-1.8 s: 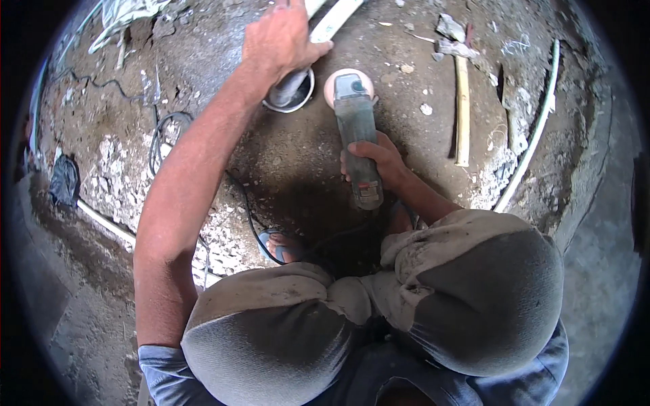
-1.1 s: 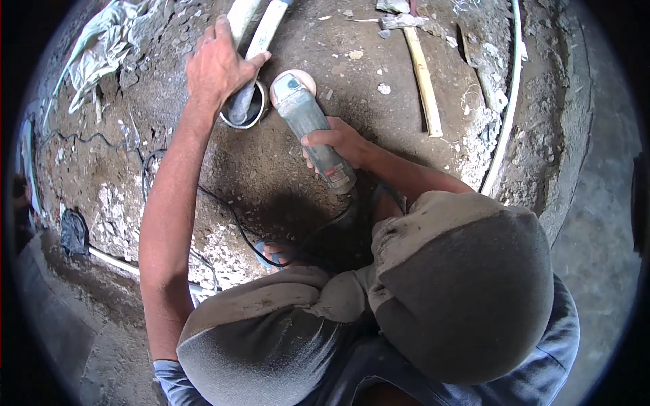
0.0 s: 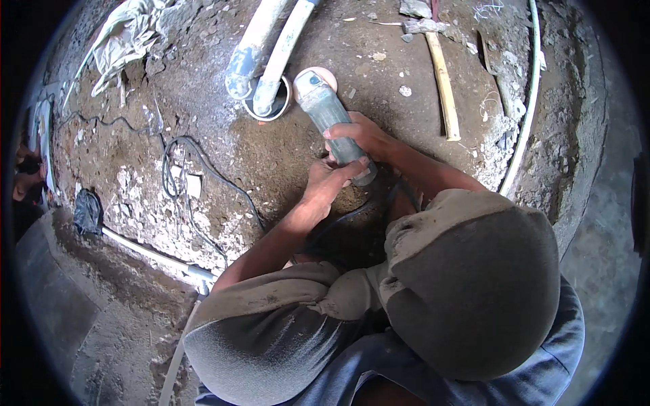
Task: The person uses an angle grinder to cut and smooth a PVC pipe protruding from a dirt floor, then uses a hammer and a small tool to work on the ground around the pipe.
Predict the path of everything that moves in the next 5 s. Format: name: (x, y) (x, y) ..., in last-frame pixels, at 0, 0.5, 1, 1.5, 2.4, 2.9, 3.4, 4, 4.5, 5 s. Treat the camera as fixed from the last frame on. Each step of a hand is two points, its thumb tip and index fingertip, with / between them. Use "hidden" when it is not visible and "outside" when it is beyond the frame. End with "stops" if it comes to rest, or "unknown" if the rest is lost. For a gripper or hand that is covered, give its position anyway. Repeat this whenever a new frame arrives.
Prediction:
teal angle grinder with orange disc: (333, 122) (331, 128) (329, 130) (328, 138) (322, 152) (325, 153) (323, 152) (317, 162) (296, 169) (294, 164)
left hand: (364, 161)/(358, 161) (363, 168)/(359, 163) (359, 170)/(357, 165) (356, 179)/(355, 173) (356, 191)/(353, 186) (359, 192)/(355, 186) (357, 191)/(353, 187) (360, 200)/(352, 197) (342, 203)/(334, 195) (335, 198)/(326, 192)
right hand: (330, 133)/(327, 138) (330, 137)/(328, 140) (327, 138)/(326, 141) (324, 147)/(324, 152) (323, 161)/(321, 169) (325, 164)/(324, 173) (323, 162)/(322, 172) (322, 176)/(319, 180) (300, 180)/(294, 183) (298, 175)/(289, 180)

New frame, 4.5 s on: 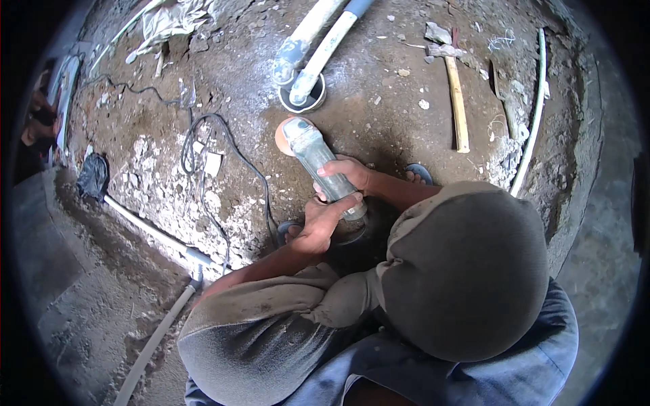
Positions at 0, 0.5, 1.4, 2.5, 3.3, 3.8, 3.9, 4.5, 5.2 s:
teal angle grinder with orange disc: (319, 160) (317, 157) (315, 156) (318, 156) (294, 125) (281, 74) (274, 71) (239, 73) (230, 122)
left hand: (358, 197)/(350, 192) (351, 193)/(342, 189) (347, 193)/(341, 187) (352, 194)/(344, 186) (338, 189)/(335, 173) (304, 154)/(288, 117) (302, 151)/(284, 113) (297, 159)/(274, 123) (268, 152)/(264, 139)
right hand: (321, 170)/(313, 175) (320, 167)/(309, 172) (320, 165)/(310, 171) (321, 166)/(314, 172) (295, 153)/(285, 138) (255, 66)/(260, 76) (248, 63)/(254, 74) (222, 96)/(231, 88) (328, 88)/(339, 99)

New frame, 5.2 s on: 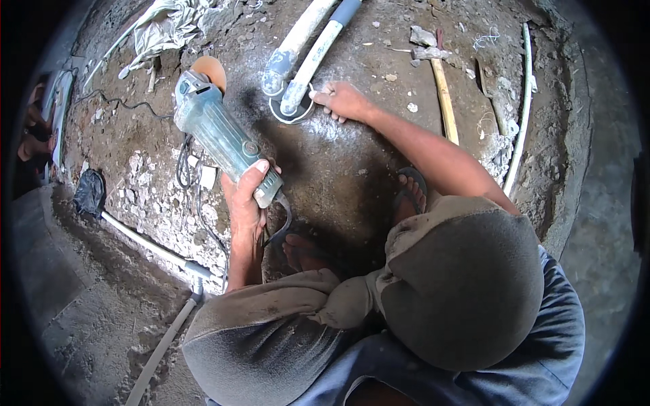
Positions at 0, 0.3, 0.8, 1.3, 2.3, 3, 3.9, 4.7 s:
teal angle grinder with orange disc: (221, 135) (214, 136) (186, 155) (186, 143) (168, 161) (159, 166) (159, 173) (155, 176)
wooden-handled hammer: (444, 93) (444, 93) (444, 93) (438, 77) (262, 127) (374, 134) (394, 111) (446, 106)
curved white PVC offcut: hidden hidden hidden hidden hidden hidden (336, 83) (436, 54)
left hand: (259, 163)/(255, 151) (255, 164)/(250, 151) (232, 181)/(221, 167) (220, 166)/(216, 158) (204, 171)/(200, 161) (197, 176)/(190, 167) (190, 182)/(188, 173) (187, 185)/(185, 179)
right hand: (315, 97)/(327, 107) (304, 96)/(316, 98) (320, 96)/(333, 98) (445, 93)/(455, 96) (307, 128)/(330, 120) (383, 129)/(406, 117) (414, 106)/(406, 98) (416, 71)/(429, 69)

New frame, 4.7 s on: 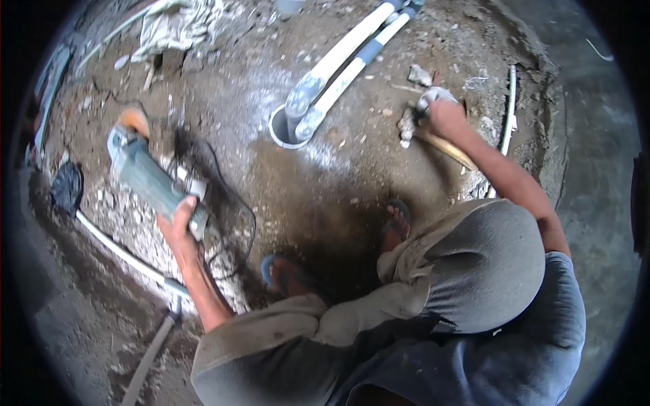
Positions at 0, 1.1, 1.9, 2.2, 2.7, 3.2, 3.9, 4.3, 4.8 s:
teal angle grinder with orange disc: (152, 181) (163, 176) (170, 169) (169, 165) (172, 157) (168, 156) stops
curved white PVC offcut: (435, 96) (449, 108) stops
left hand: (188, 196)/(183, 189) (197, 195)/(191, 188) (205, 191)/(198, 184) (206, 188)/(198, 180) (215, 177)/(203, 167) (205, 176)/(200, 170) (201, 174)/(197, 167) (193, 176)/(190, 169) (198, 176)/(196, 170)
right hand: (415, 110)/(426, 109) (276, 92)/(282, 87) (285, 99)/(285, 92) (281, 101)/(283, 94) (304, 101)/(307, 100) (263, 108)/(266, 88) (266, 89)/(280, 79) (248, 75)/(257, 63) (247, 33)/(254, 34)

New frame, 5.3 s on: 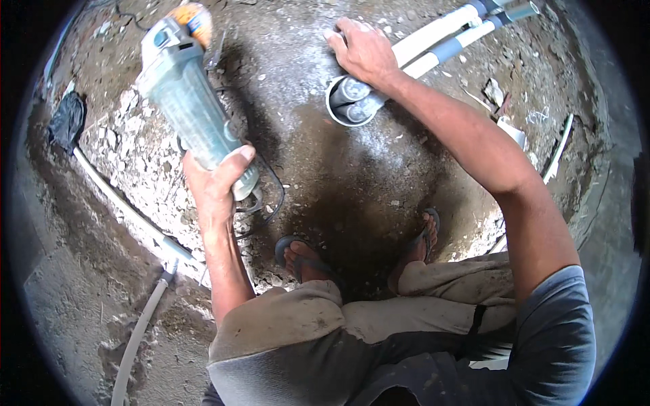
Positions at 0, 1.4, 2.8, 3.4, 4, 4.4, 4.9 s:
teal angle grinder with orange disc: (193, 107) (189, 114) (154, 139) (187, 141) (167, 137) (120, 131) hidden
left hand: (245, 152)/(233, 134) (234, 146)/(225, 130) (214, 175)/(203, 161) (241, 180)/(229, 161) (218, 174)/(209, 150) (164, 174)/(161, 157) unknown
right hand: (331, 35)/(341, 28) (321, 86)/(338, 77) (462, 191)/(465, 188) (454, 203)/(459, 194) (462, 193)/(466, 192) (476, 200)/(480, 203) (520, 294)/(519, 296)

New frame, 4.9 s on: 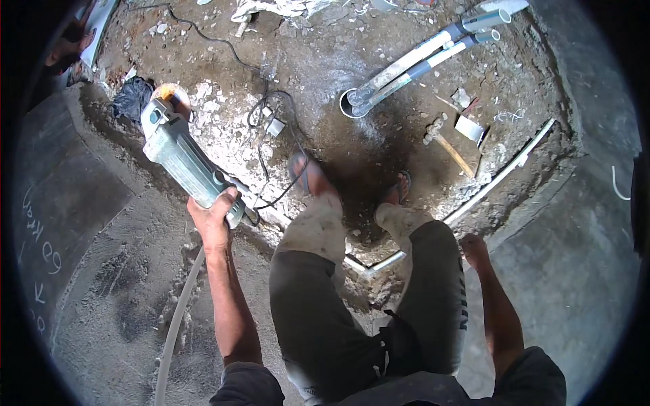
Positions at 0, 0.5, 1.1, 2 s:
teal angle grinder with orange disc: (186, 162) (161, 108) (116, 66) (82, 32)
left hand: (230, 189)/(221, 177) (192, 130)/(187, 122) (136, 69)/(137, 72) (92, 31)/(97, 37)
right hand: (461, 241)/(461, 244) (467, 225)/(466, 233) (440, 234)/(465, 208) (406, 248)/(435, 226)

